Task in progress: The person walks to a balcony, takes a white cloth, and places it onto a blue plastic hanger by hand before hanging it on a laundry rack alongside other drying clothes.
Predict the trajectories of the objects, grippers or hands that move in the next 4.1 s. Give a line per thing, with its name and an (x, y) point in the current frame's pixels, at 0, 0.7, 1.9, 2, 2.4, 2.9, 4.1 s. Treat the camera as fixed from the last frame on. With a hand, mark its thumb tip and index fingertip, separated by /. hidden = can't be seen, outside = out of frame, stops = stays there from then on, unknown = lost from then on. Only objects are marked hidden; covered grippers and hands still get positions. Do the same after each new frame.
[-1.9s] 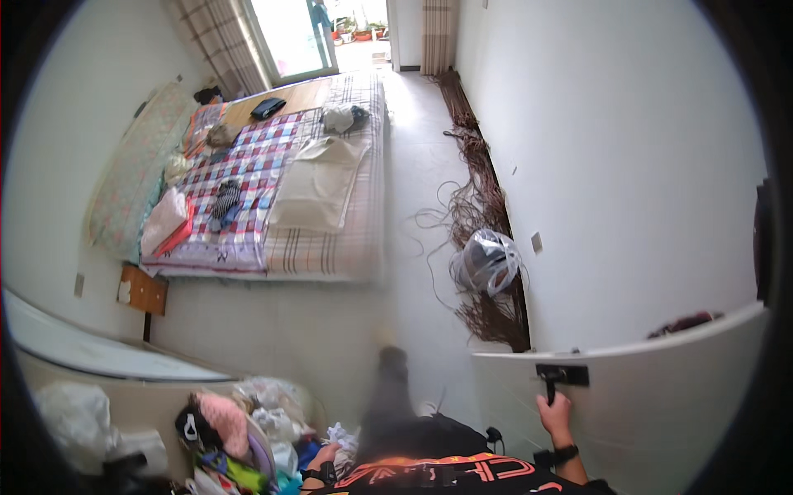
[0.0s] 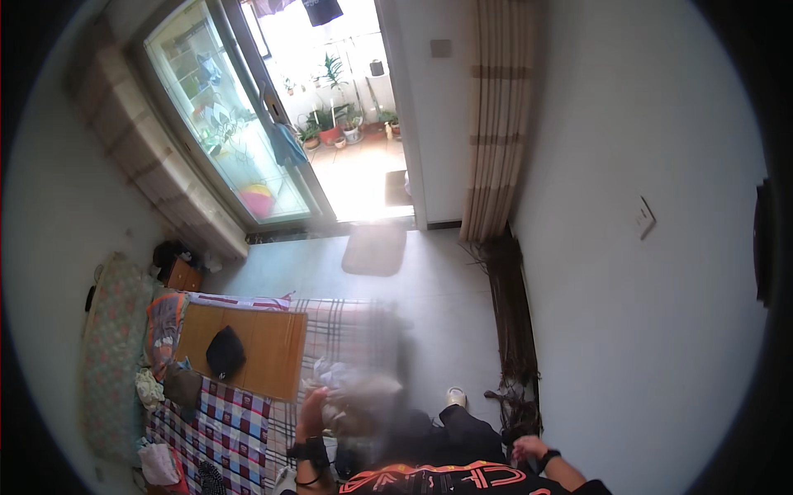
white sock: hidden hidden (361, 116) (368, 113) (356, 102) (341, 98) (272, 64)
white sock: hidden hidden (370, 112) (374, 112) (360, 100) (344, 99) (274, 63)
bundle of pale laundry: (344, 394) (354, 186) (329, 120) (330, 117) (324, 114) (305, 114) (264, 118)
left hand: (323, 392)/(332, 393) (346, 179)/(355, 183) (330, 114)/(334, 114) (327, 112)/(330, 113) (317, 111)/(320, 113) (299, 112)/(301, 114) (255, 119)/(255, 122)
right hand: (515, 444)/(513, 446) (376, 182)/(369, 171) (373, 104)/(368, 106) (375, 104)/(370, 107) (358, 94)/(359, 95) (343, 91)/(345, 94) (272, 60)/(272, 59)

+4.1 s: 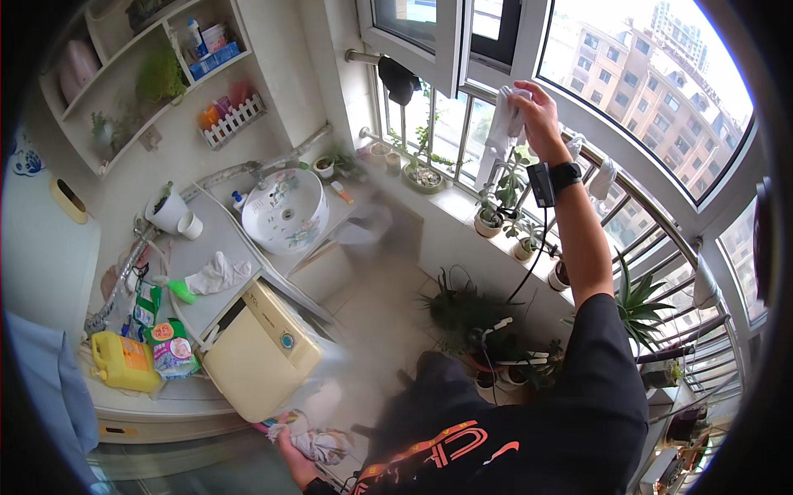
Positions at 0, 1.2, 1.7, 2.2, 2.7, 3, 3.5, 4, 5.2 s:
white sock: (501, 126) (474, 105) (479, 103) (479, 103) (479, 103) (479, 103) (479, 103) hidden hidden
white sock: (513, 116) (490, 104) (517, 117) (503, 120) (499, 116) (499, 116) (499, 116) hidden hidden
bundle of pale laundry: (315, 442) (315, 404) (320, 405) (320, 409) (359, 359) (424, 364) (525, 448) (519, 493) outside
off-white cloth: hidden hidden hidden hidden hidden (463, 350) (554, 432) outside outside
left hand: (283, 429)/(284, 415) (283, 395)/(285, 383) (287, 396)/(290, 383) (289, 398)/(292, 386) (347, 345)/(353, 340) (425, 341)/(434, 329) (531, 449)/(538, 438) (539, 483)/(534, 483) outside
right hand: (512, 96)/(513, 83) (485, 86)/(489, 81) (511, 86)/(511, 75) (496, 104)/(505, 93) (406, 350)/(391, 326) (482, 369)/(472, 358) (547, 449)/(541, 433) outside outside

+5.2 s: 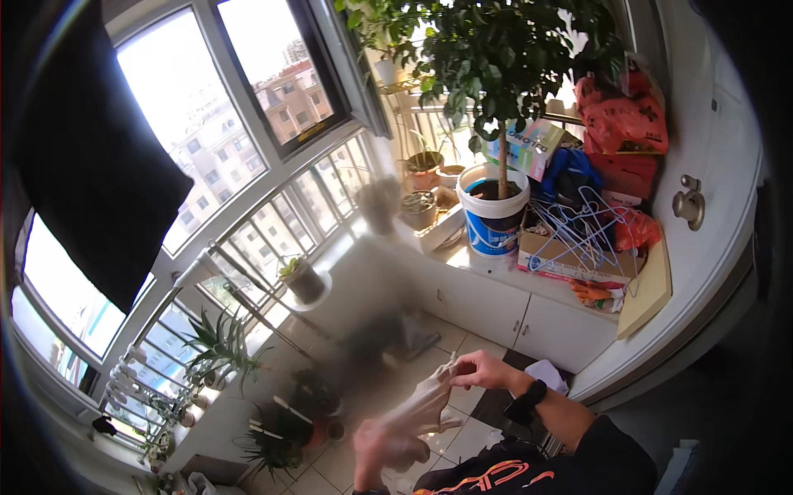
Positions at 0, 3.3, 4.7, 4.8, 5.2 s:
bundle of pale laundry: (399, 448) outside outside outside (479, 493)
metal drying rack with clothes: (87, 148) (115, 257) (202, 244) (205, 250) (241, 217)
left hand: (385, 428)/(382, 431) outside outside outside outside
right hand: (458, 379)/(458, 374) (645, 180)/(653, 177) (661, 157)/(657, 158) (660, 161)/(656, 162) (662, 227)/(660, 238)

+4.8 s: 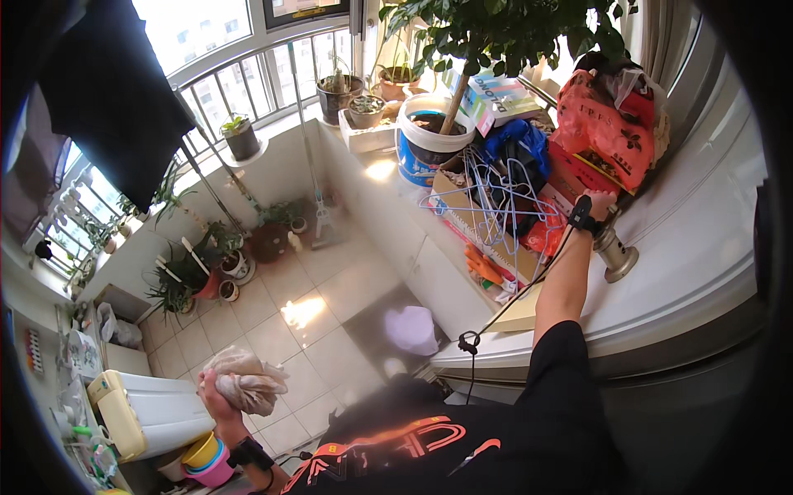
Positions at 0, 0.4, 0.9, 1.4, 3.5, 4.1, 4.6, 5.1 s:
bundle of pale laundry: (245, 381) (253, 373) (248, 388) (258, 389) hidden hidden (238, 422) (239, 428)
metal drying rack with clothes: (109, 93) (118, 78) (90, 91) (73, 55) hidden hidden hidden hidden
left hand: (210, 371)/(213, 370) (218, 362)/(220, 362) (213, 374)/(215, 371) (226, 376)/(226, 376) unknown
right hand: (621, 198)/(615, 195) (574, 256)/(565, 264) (630, 181)/(621, 185) (601, 249)/(587, 250) unknown

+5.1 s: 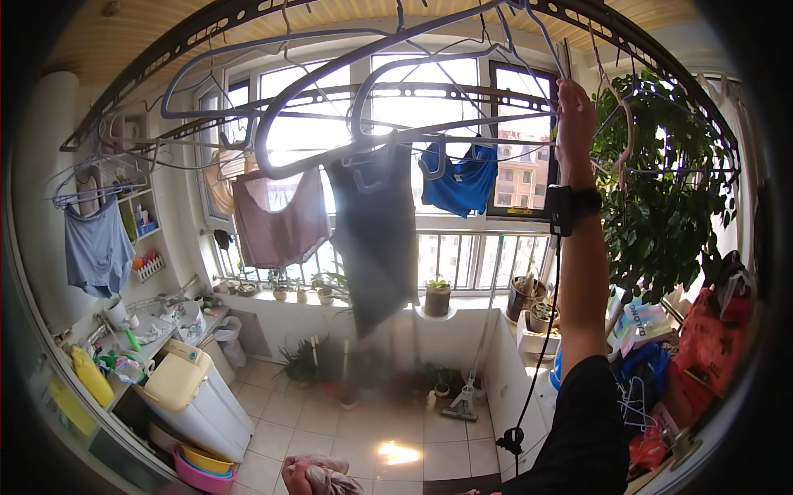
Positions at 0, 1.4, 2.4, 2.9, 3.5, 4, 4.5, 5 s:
bundle of pale laundry: (320, 476) (385, 478) outside outside outside (314, 485) (300, 486) outside
off-white cloth: hidden hidden (416, 470) (408, 483) (397, 474) (381, 464) (401, 478) (446, 491)
blue plastic hanger: (415, 80) (343, 455) (349, 437) (347, 460) (337, 456) (383, 430) (386, 472) outside
left hand: (302, 462)/(311, 462) (403, 472)/(405, 467) (398, 492)/(402, 480) (392, 487)/(390, 483) (403, 491)/(406, 481) (305, 461)/(298, 447) (294, 459)/(288, 453) outside/(349, 481)
right hand: (563, 85)/(558, 80) (426, 471)/(421, 474) (430, 476)/(438, 473) (434, 473)/(438, 473) (412, 486)/(425, 479) (462, 466)/(464, 465) (480, 470)/(485, 467) (509, 435)/(516, 433)

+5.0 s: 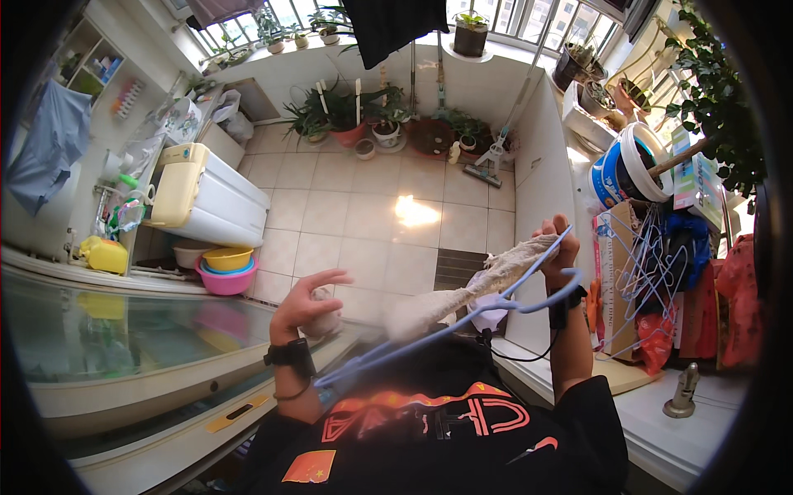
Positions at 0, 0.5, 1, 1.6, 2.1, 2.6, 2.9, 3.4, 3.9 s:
bundle of pale laundry: (321, 316) (377, 329) (356, 307) (351, 310) (330, 287) (411, 298) (355, 299) (370, 260) (353, 275)
off-white cloth: (461, 295) (459, 297) (425, 269) (409, 287) (426, 244) (437, 265) (421, 230) (415, 234) (416, 256)
blue plastic hanger: (458, 316) (497, 367) (390, 244) (377, 272) (406, 205) (389, 211) (446, 155) (388, 210) (414, 223)
left hand: (339, 304)/(345, 273) (405, 318)/(411, 311) (345, 264)/(354, 268) (347, 261)/(354, 266) (336, 252)/(330, 242) (432, 256)/(431, 256) (366, 259)/(366, 260) (389, 227)/(377, 225) (360, 231)/(359, 232)
right hand: (551, 238)/(558, 237) (540, 226)/(526, 234) (516, 213)/(508, 243) (471, 265)/(480, 275) (506, 231)/(511, 237) (469, 225)/(477, 229) (527, 194)/(527, 205) (467, 236)/(473, 237) (495, 238)/(500, 240)

